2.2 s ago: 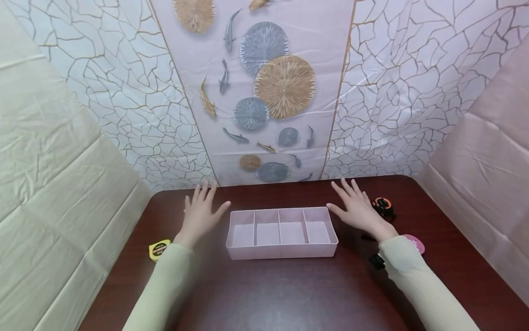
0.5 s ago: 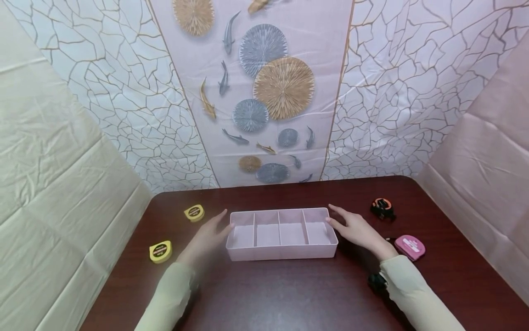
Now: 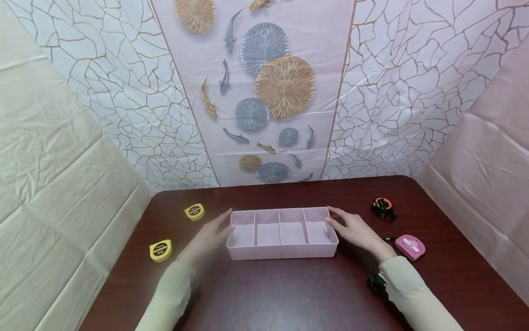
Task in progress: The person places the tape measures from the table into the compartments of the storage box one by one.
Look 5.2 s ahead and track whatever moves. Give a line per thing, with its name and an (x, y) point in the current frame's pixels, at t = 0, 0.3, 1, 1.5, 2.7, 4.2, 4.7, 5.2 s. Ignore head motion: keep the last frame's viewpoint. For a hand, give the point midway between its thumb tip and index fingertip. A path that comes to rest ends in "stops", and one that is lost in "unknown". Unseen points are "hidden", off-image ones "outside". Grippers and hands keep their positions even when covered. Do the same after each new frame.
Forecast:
right hand: (332, 213) (331, 213) (331, 213) (332, 213) (352, 207) (391, 221) (401, 229) (408, 235)

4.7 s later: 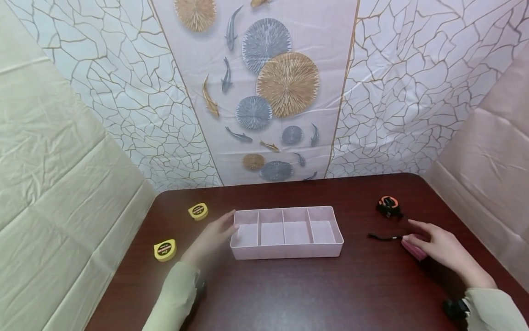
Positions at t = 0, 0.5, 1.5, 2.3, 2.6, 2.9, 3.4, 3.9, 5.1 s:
pink tape measure: (415, 246) (415, 246) (415, 246) (415, 245) (414, 245) (414, 247) (413, 245) (411, 245) (408, 235)
right hand: (408, 228) (415, 235) (417, 243) (416, 243) (417, 246) (417, 245) (415, 244) (413, 242) (409, 233)

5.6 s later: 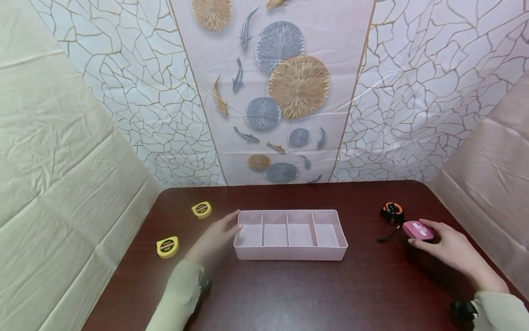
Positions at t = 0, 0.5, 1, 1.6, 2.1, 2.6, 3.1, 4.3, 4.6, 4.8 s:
pink tape measure: (418, 231) (428, 218) (434, 205) (441, 186) (441, 177) (434, 169) (415, 159) (372, 140) (364, 140) (358, 140)
right hand: (417, 230) (427, 216) (433, 203) (440, 184) (440, 175) (433, 166) (415, 157) (375, 139) (367, 139) (360, 140)

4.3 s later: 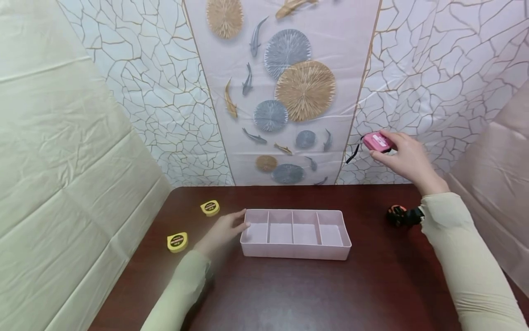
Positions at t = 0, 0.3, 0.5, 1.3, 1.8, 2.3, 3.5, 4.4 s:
pink tape measure: (377, 143) (369, 142) (362, 142) (333, 139) (314, 144) (299, 151) (280, 173) (269, 191)
right hand: (379, 141) (371, 141) (364, 142) (335, 139) (317, 143) (302, 152) (282, 174) (272, 192)

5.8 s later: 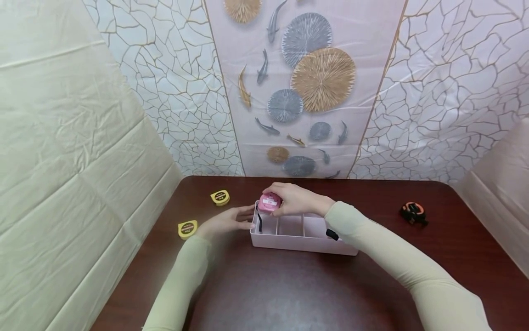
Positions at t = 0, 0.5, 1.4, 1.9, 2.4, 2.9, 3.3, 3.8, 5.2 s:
pink tape measure: (270, 202) (268, 208) (266, 215) (264, 218) (264, 220) (264, 221) (264, 221) (264, 222) (267, 225)
right hand: (273, 203) (272, 209) (270, 217) (269, 220) (268, 222) (269, 223) (270, 223) (269, 224) (268, 215)

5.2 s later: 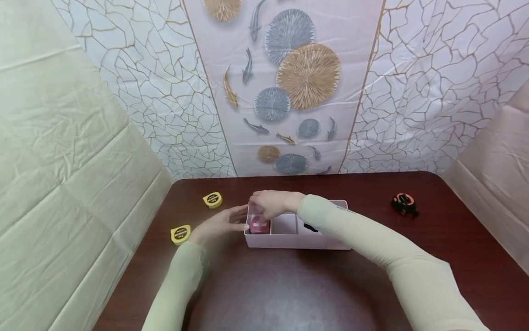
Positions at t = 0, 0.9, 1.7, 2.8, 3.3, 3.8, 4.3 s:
right hand: (261, 215) (254, 190) (262, 174) (308, 153) (329, 150) (342, 157) (350, 163)

